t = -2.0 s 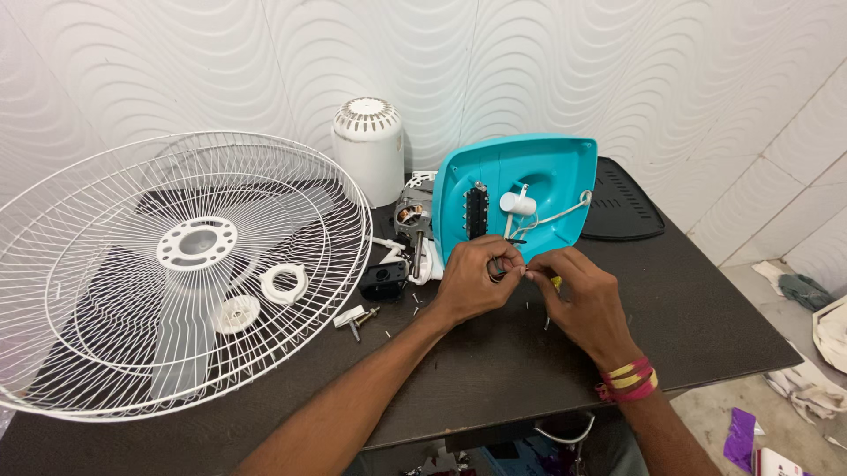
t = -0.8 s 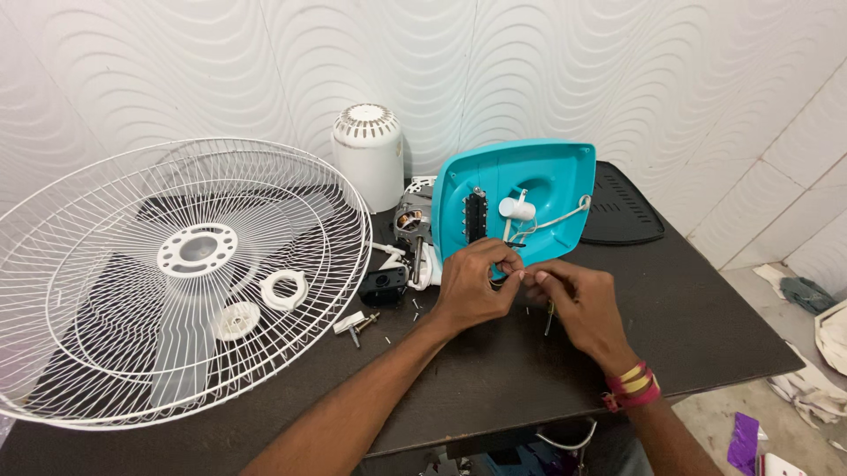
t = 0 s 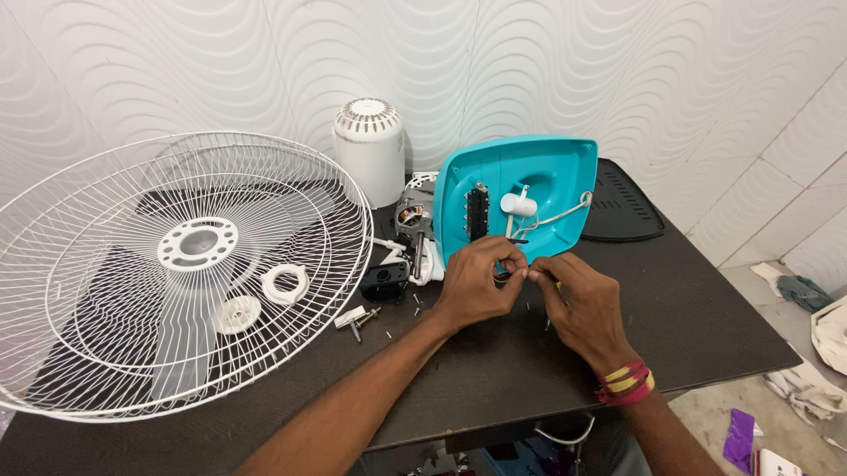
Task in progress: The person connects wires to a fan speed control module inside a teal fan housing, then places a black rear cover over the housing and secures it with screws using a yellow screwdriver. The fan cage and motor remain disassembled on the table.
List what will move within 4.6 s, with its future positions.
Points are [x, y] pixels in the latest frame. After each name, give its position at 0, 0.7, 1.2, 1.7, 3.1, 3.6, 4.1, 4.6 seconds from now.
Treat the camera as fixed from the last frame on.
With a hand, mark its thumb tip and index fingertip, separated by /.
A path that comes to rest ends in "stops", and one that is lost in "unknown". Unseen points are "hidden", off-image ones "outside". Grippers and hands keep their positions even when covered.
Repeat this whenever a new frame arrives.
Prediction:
right hand: [532, 272]/[534, 268] [543, 269]/[538, 293] [535, 282]/[536, 263] [538, 272]/[538, 274] [541, 268]/[539, 293] [534, 281]/[540, 264] [543, 270]/[540, 277] [547, 265]/[547, 287]

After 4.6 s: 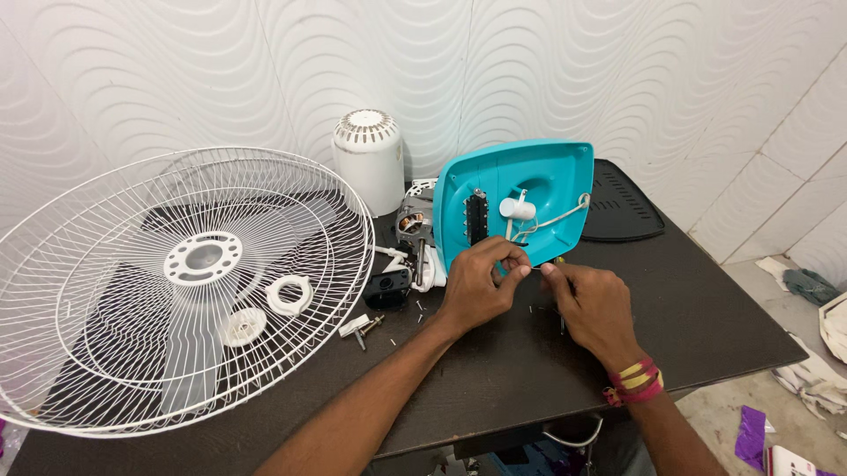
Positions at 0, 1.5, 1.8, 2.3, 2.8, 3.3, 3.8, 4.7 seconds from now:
bundle of thin wires: [511, 270] [522, 267] [519, 267] [511, 265] [505, 261] [505, 261] [498, 257] [504, 252]
left hand: [525, 270]/[523, 267] [520, 281]/[522, 254] [517, 254]/[514, 233] [494, 240]/[512, 228] [500, 240]/[498, 221] [494, 236]/[491, 231] [481, 227]/[481, 224] [443, 223]/[453, 179]
right hand: [547, 266]/[549, 287] [556, 259]/[555, 251] [570, 251]/[563, 246] [581, 243]/[572, 248] [521, 284]/[521, 275] [526, 276]/[532, 252] [487, 244]/[492, 232] [509, 203]/[508, 197]

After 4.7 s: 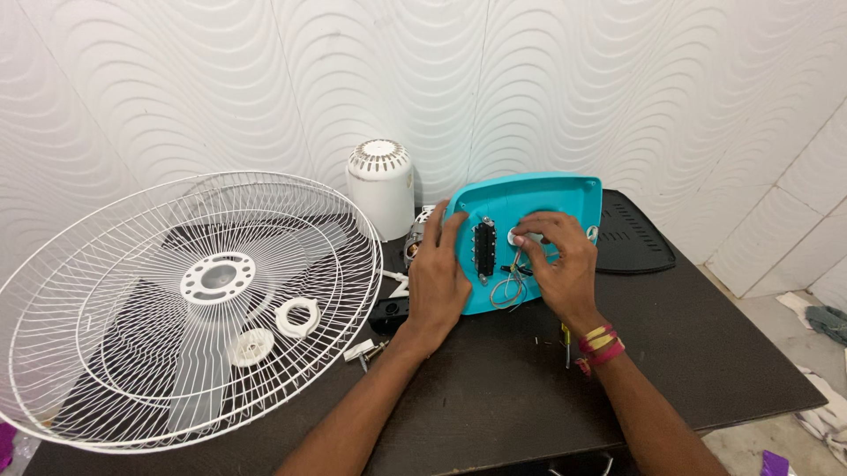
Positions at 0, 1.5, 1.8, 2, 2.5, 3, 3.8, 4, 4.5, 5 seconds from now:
left hand: [451, 253]/[461, 211] [486, 265]/[463, 239] [487, 266]/[463, 242] [487, 266]/[464, 241] [488, 263]/[464, 240] [487, 267]/[465, 239] [489, 276]/[468, 239] [490, 276]/[468, 241] [492, 275]/[467, 244] [491, 267]/[467, 241]
right hand: [516, 236]/[515, 230] [507, 254]/[503, 250] [506, 255]/[502, 251] [505, 256]/[502, 252] [522, 252]/[523, 244] [504, 271]/[518, 254] [501, 266]/[527, 262] [498, 264]/[528, 265] [501, 265]/[527, 266] [502, 272]/[517, 278]

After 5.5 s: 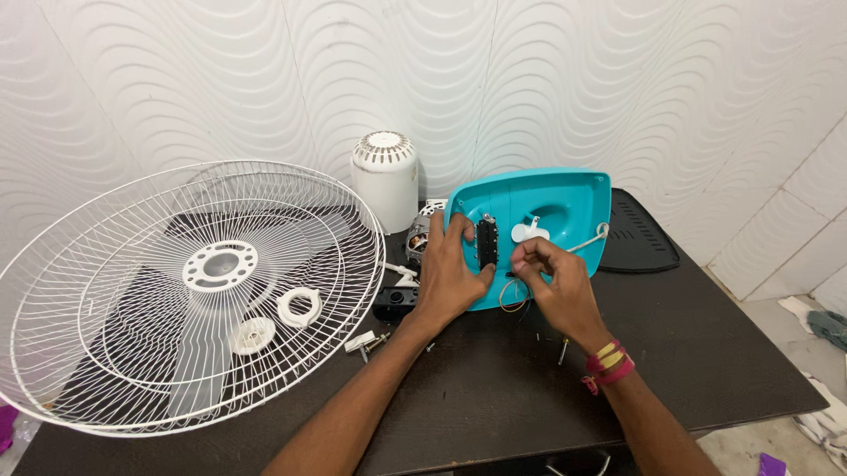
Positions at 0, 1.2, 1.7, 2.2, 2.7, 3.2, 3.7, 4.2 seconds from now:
left hand: [491, 270]/[468, 234] [491, 264]/[498, 244] [493, 267]/[505, 250] [492, 268]/[508, 246] [494, 265]/[504, 247] [484, 258]/[473, 234] [486, 258]/[451, 216] [489, 261]/[464, 222]

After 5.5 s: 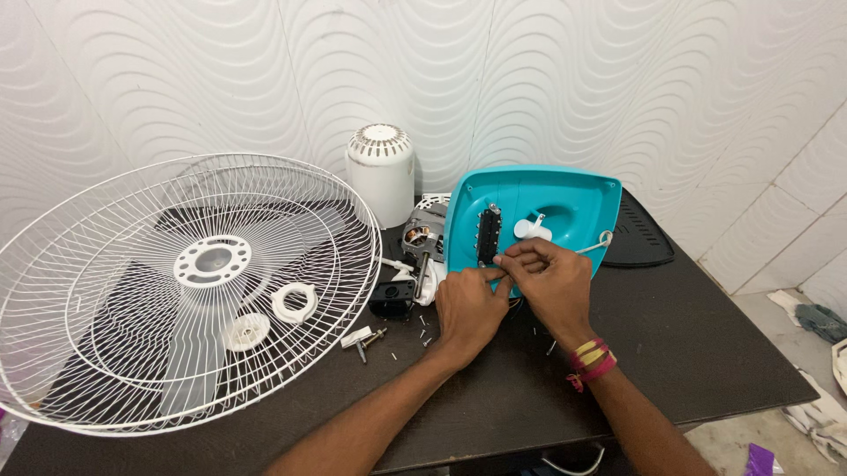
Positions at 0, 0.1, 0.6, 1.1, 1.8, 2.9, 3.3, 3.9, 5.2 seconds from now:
right hand: [500, 258]/[508, 253] [498, 257]/[509, 249] [512, 252]/[504, 236] [506, 254]/[500, 237] [504, 254]/[505, 249] [508, 253]/[508, 244] [507, 252]/[511, 235] [509, 254]/[504, 241] [503, 256]/[504, 249]

